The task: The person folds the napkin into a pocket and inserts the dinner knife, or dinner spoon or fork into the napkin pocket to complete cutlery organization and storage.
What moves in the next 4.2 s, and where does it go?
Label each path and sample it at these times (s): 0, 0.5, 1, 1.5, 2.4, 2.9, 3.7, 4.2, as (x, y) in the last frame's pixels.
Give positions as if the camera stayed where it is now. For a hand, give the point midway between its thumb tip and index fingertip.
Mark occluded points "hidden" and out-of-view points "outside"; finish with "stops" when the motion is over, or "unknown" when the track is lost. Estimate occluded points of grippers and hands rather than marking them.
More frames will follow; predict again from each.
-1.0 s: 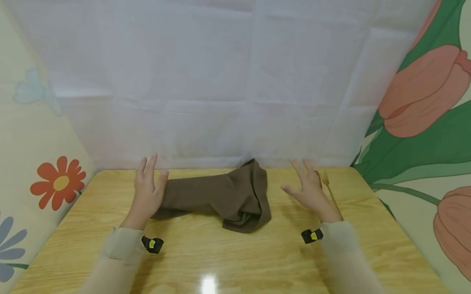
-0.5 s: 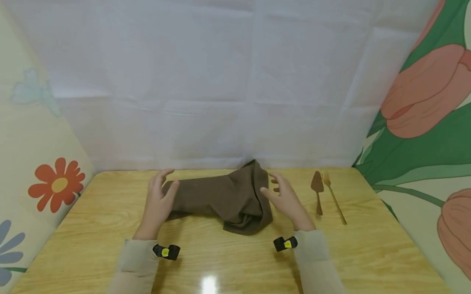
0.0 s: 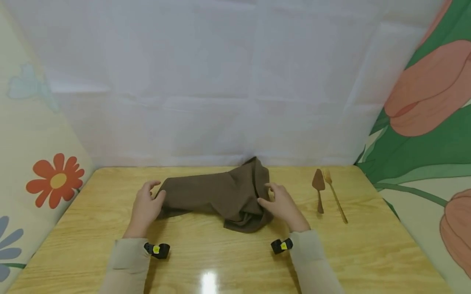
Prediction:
brown cloth napkin: (220, 194) (220, 193) (214, 188) (207, 204) (211, 212) (209, 213) (210, 214) (217, 210)
left hand: (148, 185) (153, 193) (125, 176) (110, 185) (177, 203) (184, 205) (185, 201) (183, 193)
right hand: (246, 190) (254, 199) (276, 182) (294, 177) (261, 202) (245, 180) (237, 172) (233, 140)

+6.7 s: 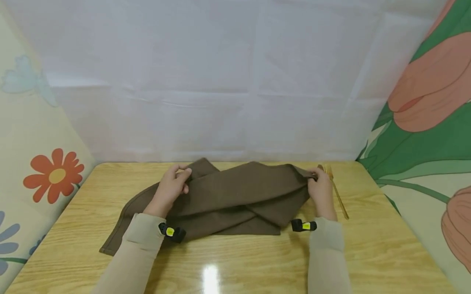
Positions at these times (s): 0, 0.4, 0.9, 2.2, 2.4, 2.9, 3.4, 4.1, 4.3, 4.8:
brown cloth napkin: (221, 199) (225, 190) (217, 197) (214, 203) (215, 204) (219, 204) (230, 218) (232, 225) (231, 228) (231, 231)
left hand: (176, 169) (155, 149) (160, 173) (157, 219) (151, 243) (135, 246) (146, 252) (160, 236) (160, 234) (166, 227)
right hand: (293, 173) (298, 168) (272, 187) (267, 185) (254, 217) (267, 246) (289, 254) (275, 237) (276, 235) (266, 209)

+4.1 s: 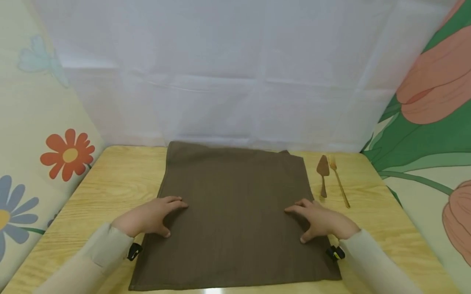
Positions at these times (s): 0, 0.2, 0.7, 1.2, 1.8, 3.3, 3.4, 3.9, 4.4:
left hand: (167, 217) (167, 215) (172, 209) (170, 201) (168, 203) unknown
right hand: (276, 223) (277, 221) (269, 196) (268, 201) (265, 166) (265, 168) (262, 168) (229, 183) (261, 198)

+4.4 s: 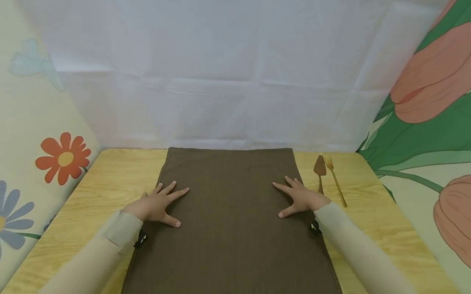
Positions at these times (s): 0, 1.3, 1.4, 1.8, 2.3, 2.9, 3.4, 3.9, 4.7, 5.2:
left hand: (174, 206) (164, 271) (155, 268) (149, 240) (138, 176) (145, 167) (152, 161) (157, 157) (152, 144) unknown
right hand: (259, 198) (272, 249) (274, 249) (277, 234) (285, 180) (280, 160) (278, 160) (277, 157) (278, 139) unknown

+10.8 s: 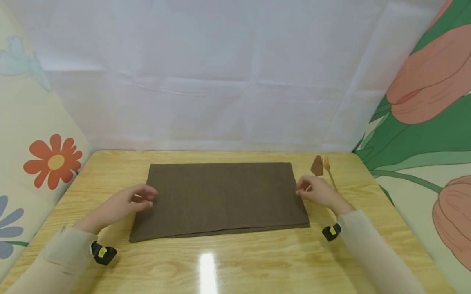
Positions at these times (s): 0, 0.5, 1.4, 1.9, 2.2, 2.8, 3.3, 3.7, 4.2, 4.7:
left hand: (143, 197) (133, 233) (128, 225) (122, 236) (121, 240) (129, 237) (156, 227) (148, 238) (140, 233) (162, 221)
right hand: (282, 189) (292, 219) (288, 216) (293, 218) (295, 219) (294, 222) (288, 219) (292, 223) (293, 219) (274, 204)

